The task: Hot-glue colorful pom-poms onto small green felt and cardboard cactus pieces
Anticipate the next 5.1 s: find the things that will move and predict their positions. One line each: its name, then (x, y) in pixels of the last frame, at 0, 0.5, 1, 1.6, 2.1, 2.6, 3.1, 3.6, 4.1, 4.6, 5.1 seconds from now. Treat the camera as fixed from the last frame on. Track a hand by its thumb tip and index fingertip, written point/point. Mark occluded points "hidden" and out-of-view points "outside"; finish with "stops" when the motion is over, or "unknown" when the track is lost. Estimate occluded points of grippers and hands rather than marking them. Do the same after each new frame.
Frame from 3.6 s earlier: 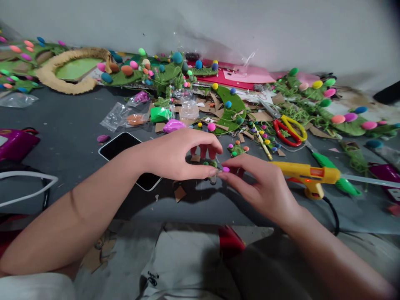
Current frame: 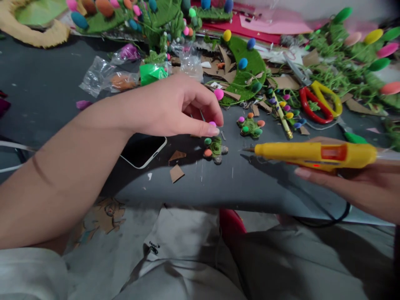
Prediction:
small magenta pom-pom ball: (212, 125) (219, 132) (226, 141) (228, 154) (229, 163) (217, 158) stops
plastic bag of green clay: (154, 73) (154, 73) (154, 73) (154, 73) (154, 73) (154, 73) (154, 73) (154, 73) (154, 73) (154, 72) (158, 64)
left hand: (221, 133)/(217, 127) (221, 130)/(229, 123) (228, 151)/(242, 128) (219, 131)/(223, 118) (203, 162)/(218, 125) (207, 157)/(220, 131) (204, 157)/(219, 133) (189, 135)/(205, 108) (139, 60)/(148, 53) (159, 83)/(163, 69) (156, 70)/(165, 54)

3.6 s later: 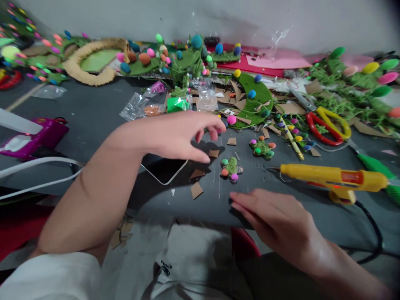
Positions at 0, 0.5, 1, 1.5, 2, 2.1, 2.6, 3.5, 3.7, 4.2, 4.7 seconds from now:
plastic bag of green clay: (178, 104) (178, 104) (179, 103) (183, 97) (185, 92) (184, 91) (188, 76) (199, 89) (198, 94) (199, 102) (191, 80)
left hand: (211, 157)/(223, 134) (173, 98)/(177, 92) (184, 113)/(186, 101) (182, 103)/(190, 91) (186, 101)/(195, 87) (185, 100)/(195, 86) (193, 90)/(193, 68) (205, 105)/(210, 84) (204, 112)/(212, 89) (205, 121)/(213, 94) (200, 106)/(204, 83)
right hand: (240, 212)/(234, 206) (227, 202)/(232, 208) (267, 172)/(266, 177) (240, 149)/(233, 150) (225, 121)/(217, 126) (223, 118)/(215, 123) (207, 117)/(205, 114) (218, 100)/(213, 97) (211, 106)/(209, 97) (210, 112)/(206, 106) (225, 88)/(223, 101)

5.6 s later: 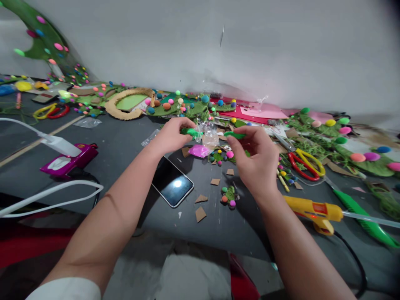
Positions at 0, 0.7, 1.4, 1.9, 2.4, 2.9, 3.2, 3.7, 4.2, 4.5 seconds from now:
plastic bag of green clay: (193, 133) (197, 141) stops
plastic bag of magenta clay: (200, 151) (201, 150) (211, 141) (214, 145) (214, 147) (203, 144) (200, 155) stops
green and magenta clay lump: (234, 135) hidden hidden (220, 151) (225, 145) (232, 138) (227, 146) (226, 157) (247, 189) (242, 185)
left hand: (191, 137)/(196, 131) (196, 156)/(202, 149) (212, 148)/(216, 136) (214, 151)/(221, 139) (217, 154)/(221, 144) (204, 150)/(205, 143) (194, 157)/(202, 155) (222, 167)/(240, 153) (257, 196)/(253, 196) (251, 196)/(252, 174)
right hand: (231, 137)/(235, 133) (231, 139)/(224, 133) (224, 144)/(220, 145) (220, 150)/(217, 146) (221, 151)/(220, 154) (230, 138)/(229, 145) (219, 145)/(220, 147) (223, 162)/(224, 159) (241, 196)/(245, 175) (247, 192)/(242, 182)

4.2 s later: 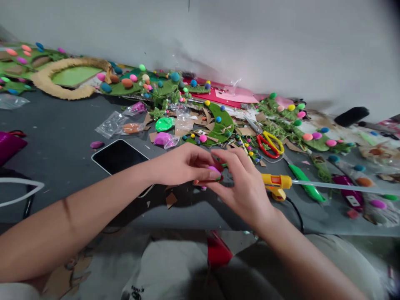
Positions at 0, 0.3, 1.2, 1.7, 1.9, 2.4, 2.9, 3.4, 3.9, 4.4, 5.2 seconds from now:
green and magenta clay lump: (214, 171) (210, 167) (217, 157) (218, 169) (222, 160) (214, 163) (222, 158) (224, 155) (223, 163) (222, 163) (211, 131)
left hand: (222, 176)/(221, 177) (217, 176)/(220, 156) (218, 172)/(227, 158) (223, 169)/(221, 169) (222, 160)/(218, 165) (225, 171)/(225, 168) (223, 169)/(231, 162) (222, 158)/(223, 162) (227, 167)/(223, 173) (226, 175)/(234, 168) (208, 137)/(211, 136)
right hand: (210, 178)/(212, 156) (215, 174)/(211, 164) (228, 163)/(221, 154) (218, 170)/(211, 158) (226, 166)/(220, 160) (223, 168)/(212, 159) (228, 162)/(221, 151) (233, 160)/(231, 158) (226, 166)/(221, 165) (223, 165)/(215, 154) (289, 240)/(310, 247)

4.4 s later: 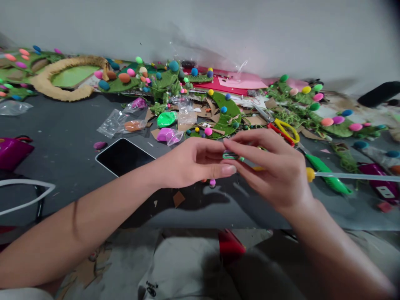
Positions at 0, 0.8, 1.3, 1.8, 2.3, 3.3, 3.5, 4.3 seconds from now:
yellow hot glue gun: (309, 175) (309, 175) (305, 176) (331, 169) (325, 163) stops
green and magenta clay lump: (233, 157) (217, 121) (211, 120) (213, 127) (223, 143) (213, 135) (218, 130) (217, 135)
left hand: (238, 171)/(247, 162) (215, 129)/(218, 128) (212, 126)/(204, 127) (214, 138)/(206, 131) (215, 156)/(222, 146) (214, 133)/(215, 142) (216, 137)/(218, 139) (219, 152)/(224, 145)
right hand: (233, 159)/(224, 147) (312, 238)/(338, 246) (306, 198)/(307, 189) (329, 200)/(338, 197) (258, 169)/(247, 153) (220, 142)/(218, 138) (231, 132)/(231, 130) (224, 137)/(223, 123)

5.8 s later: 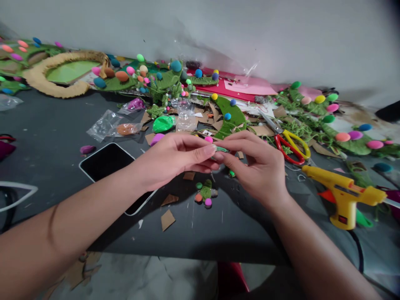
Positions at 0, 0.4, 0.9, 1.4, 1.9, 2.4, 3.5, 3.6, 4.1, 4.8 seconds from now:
green and magenta clay lump: (221, 150) (215, 151) (212, 151) (216, 136) (218, 145) (215, 156) (219, 146) stops
left hand: (219, 149)/(219, 154) (216, 148)/(214, 146) (215, 154)/(214, 145) (210, 147)/(211, 134) (218, 147)/(221, 146) (221, 162)/(218, 169) (220, 162)/(220, 150) (222, 166)/(223, 148) (223, 159)/(222, 157) (220, 157)/(215, 164)
right hand: (217, 154)/(213, 147) (218, 150)/(213, 148) (214, 157)/(212, 149) (235, 139)/(233, 138) (217, 160)/(225, 148) (219, 162)/(218, 161) (233, 141)/(234, 133) (228, 145)/(232, 129) (231, 141)/(232, 144) (227, 142)/(227, 146)

